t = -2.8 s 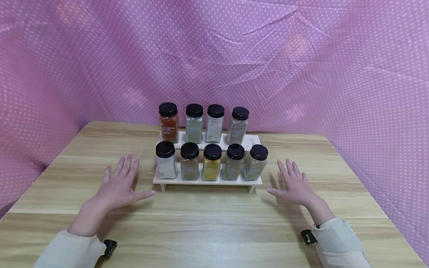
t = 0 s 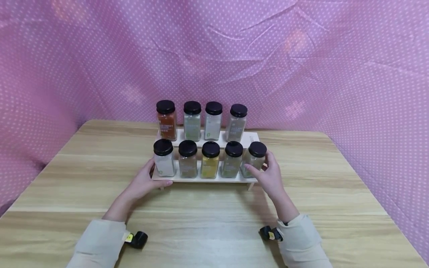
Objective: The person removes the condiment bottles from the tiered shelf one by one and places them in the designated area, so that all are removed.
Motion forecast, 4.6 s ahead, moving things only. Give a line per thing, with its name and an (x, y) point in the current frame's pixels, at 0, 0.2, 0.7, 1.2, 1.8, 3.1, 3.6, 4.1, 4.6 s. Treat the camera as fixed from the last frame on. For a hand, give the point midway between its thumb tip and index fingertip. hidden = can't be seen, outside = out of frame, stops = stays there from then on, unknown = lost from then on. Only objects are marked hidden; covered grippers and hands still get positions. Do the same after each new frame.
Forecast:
black-lidded jar of greenish-brown spice: (253, 160) (253, 160) (254, 161) (257, 159) (277, 157) (271, 145) (268, 142) (266, 142) (264, 143)
right hand: (249, 157) (249, 157) (249, 158) (252, 158) (271, 154) (265, 143) stops

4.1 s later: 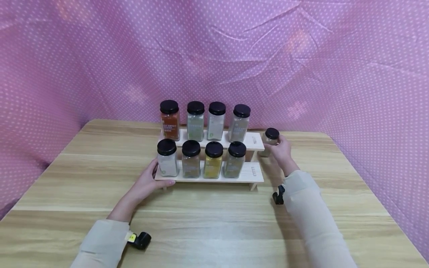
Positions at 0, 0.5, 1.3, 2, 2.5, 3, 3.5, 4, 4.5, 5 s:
right hand: (265, 141) (264, 141) (267, 142) (272, 149) (264, 153) (256, 154) (244, 160) (231, 159) stops

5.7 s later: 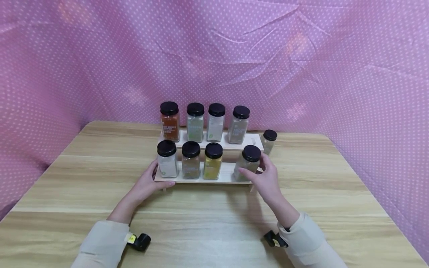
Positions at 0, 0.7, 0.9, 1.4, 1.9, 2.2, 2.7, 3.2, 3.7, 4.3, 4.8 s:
black-lidded jar of gray-green spice: (247, 163) (274, 165) (279, 165) (289, 162) (290, 158) (290, 154) (290, 150) (288, 147) stops
right hand: (242, 161) (268, 162) (274, 162) (284, 158) (286, 154) (286, 151) (287, 147) (285, 144) (284, 143) (283, 143) (290, 147)

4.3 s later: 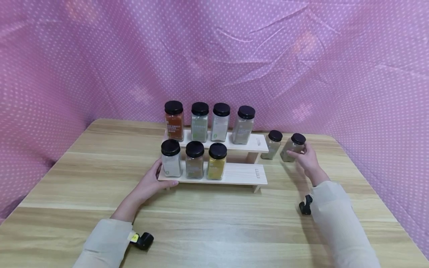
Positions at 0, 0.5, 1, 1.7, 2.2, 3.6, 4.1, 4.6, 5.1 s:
right hand: (288, 144) (295, 148) (297, 151) (284, 155) (268, 158) (234, 164) (219, 163) (213, 162) (211, 161)

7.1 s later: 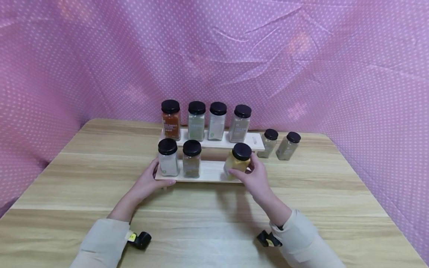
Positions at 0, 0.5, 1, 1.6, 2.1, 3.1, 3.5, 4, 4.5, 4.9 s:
black-lidded jar of yellow spice: (237, 161) (259, 158) (282, 159) (300, 160) (309, 159) (314, 151) (312, 151) (309, 149) stops
right hand: (231, 161) (253, 158) (275, 158) (292, 159) (302, 158) (307, 150) (305, 149) (303, 146) unknown

